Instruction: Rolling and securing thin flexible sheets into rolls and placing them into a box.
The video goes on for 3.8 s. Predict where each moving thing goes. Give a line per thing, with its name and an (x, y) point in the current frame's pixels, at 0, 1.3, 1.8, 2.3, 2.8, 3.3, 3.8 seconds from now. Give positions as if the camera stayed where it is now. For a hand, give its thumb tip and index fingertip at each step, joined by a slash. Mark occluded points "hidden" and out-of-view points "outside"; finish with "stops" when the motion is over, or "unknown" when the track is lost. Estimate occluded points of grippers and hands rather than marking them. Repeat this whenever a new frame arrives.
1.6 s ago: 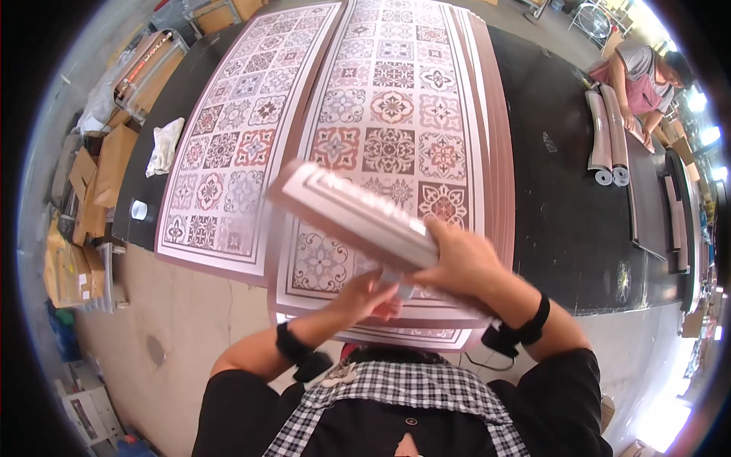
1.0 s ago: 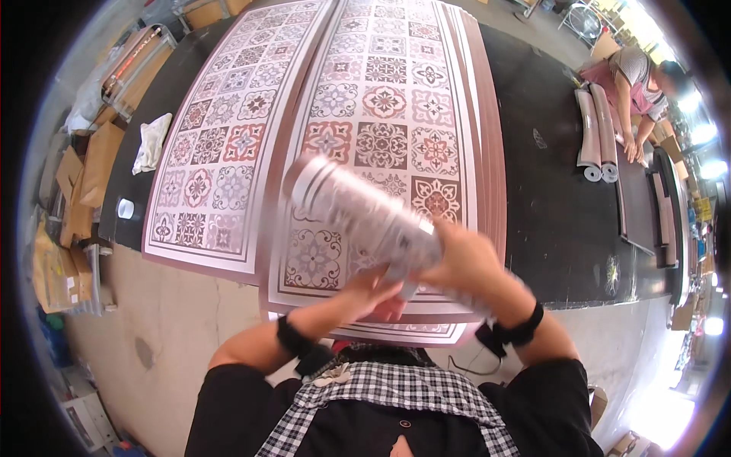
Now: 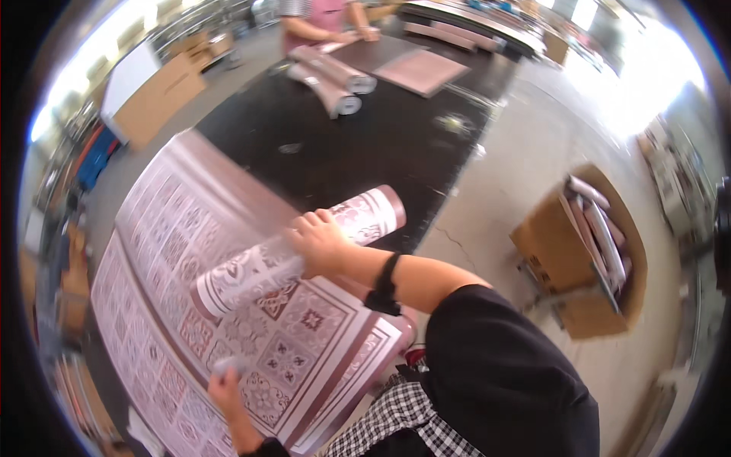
tile-pattern mat with dark backing: (217, 246) (202, 307) (207, 282) (172, 343) (197, 331) (202, 345) (192, 364)
small roll of clear wrapping film: (226, 368) (189, 426) stops
left hand: (228, 368)/(227, 363) (291, 419)/(283, 416) (312, 382)/(307, 374) (240, 375)/(245, 346) (251, 393)/(248, 389) (232, 414)/(227, 413) (187, 451)/(184, 448)
right hand: (306, 271)/(285, 232) (365, 298)/(374, 265) (328, 222)/(322, 208) (286, 427)/(258, 449) (310, 289)/(312, 263) (276, 319)/(273, 351) (266, 350)/(248, 371)

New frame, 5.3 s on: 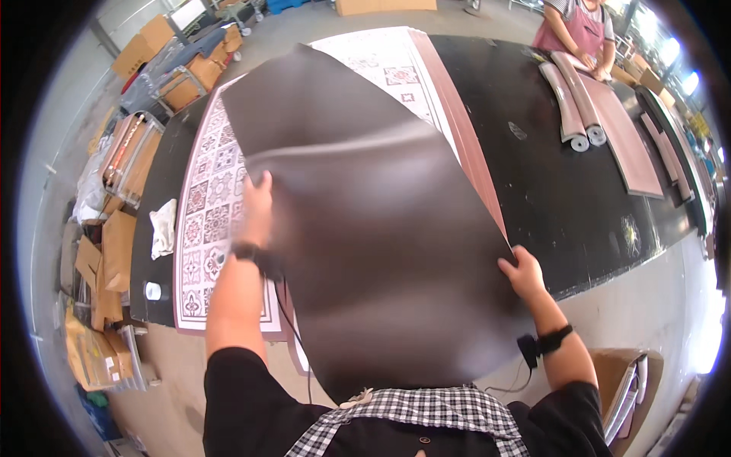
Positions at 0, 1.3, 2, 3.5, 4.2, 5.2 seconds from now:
tile-pattern mat with dark backing: (371, 211) (367, 195) (361, 195) (372, 208) (385, 211) (379, 214)
left hand: (267, 169)/(249, 171) (349, 263)/(344, 248) (344, 291)/(341, 281) (393, 327)/(407, 289) (412, 309)/(426, 301) (415, 307)/(429, 300)
right hand: (499, 261)/(510, 260) (359, 268)/(361, 254) (369, 290)/(373, 281) (400, 319)/(400, 309) (453, 288)/(462, 291) (463, 295)/(474, 291)

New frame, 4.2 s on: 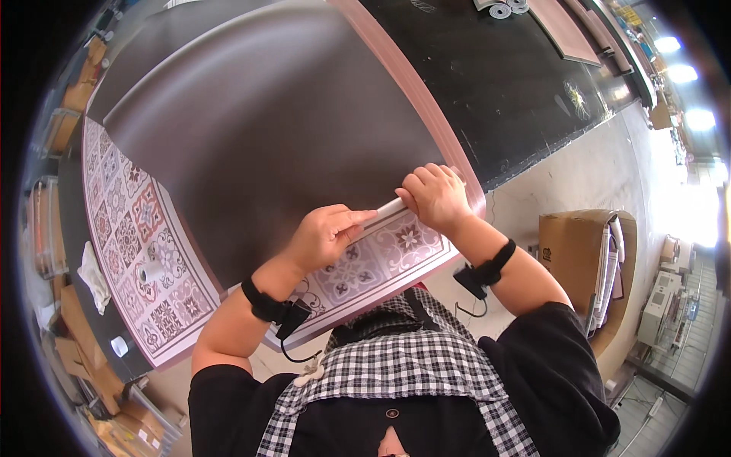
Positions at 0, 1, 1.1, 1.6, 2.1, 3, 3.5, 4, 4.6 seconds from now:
tile-pattern mat with dark backing: (286, 131) (280, 138) (275, 135) (278, 136) (276, 143) (250, 105) (230, 73) (223, 62) (234, 124)
left hand: (360, 232)/(372, 217) (362, 228)/(376, 214) (363, 213)/(373, 203) (265, 257)/(262, 265) (290, 265)/(275, 268) (236, 207)/(226, 214) (268, 175)/(233, 168) (259, 134)/(227, 119) (297, 251)/(269, 229)
right hand: (397, 190)/(410, 190) (413, 195)/(423, 186) (407, 178)/(413, 160) (383, 178)/(398, 168) (389, 199)/(400, 189) (341, 145)/(359, 137) (309, 109)/(333, 109) (280, 91)/(295, 77) (337, 225)/(334, 183)

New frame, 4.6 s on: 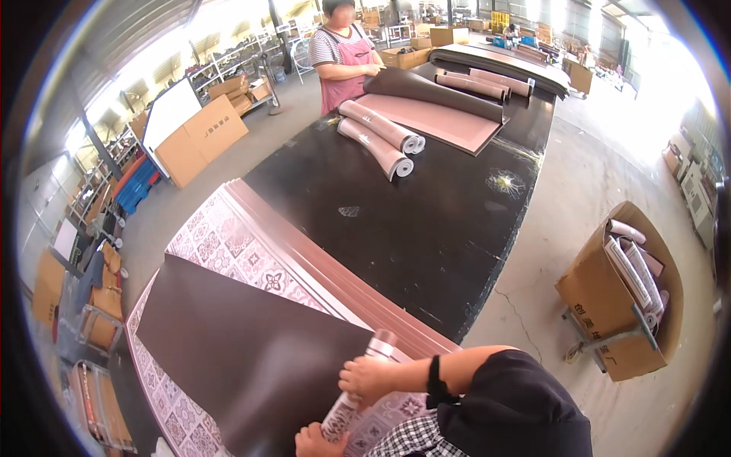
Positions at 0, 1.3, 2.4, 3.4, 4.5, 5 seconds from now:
tile-pattern mat with dark backing: (263, 366) (250, 354) (267, 380) (265, 352) (265, 348) (235, 343)
left hand: (344, 437)/(316, 428) (318, 415)/(287, 397) (335, 430)/(304, 410) outside (317, 430)/(283, 419) (274, 403)/(244, 385)
right hand: (364, 412)/(349, 386) (329, 398)/(309, 377) (341, 415)/(325, 392) (342, 376)/(353, 338) (314, 360)/(316, 341) (279, 388)/(254, 361)

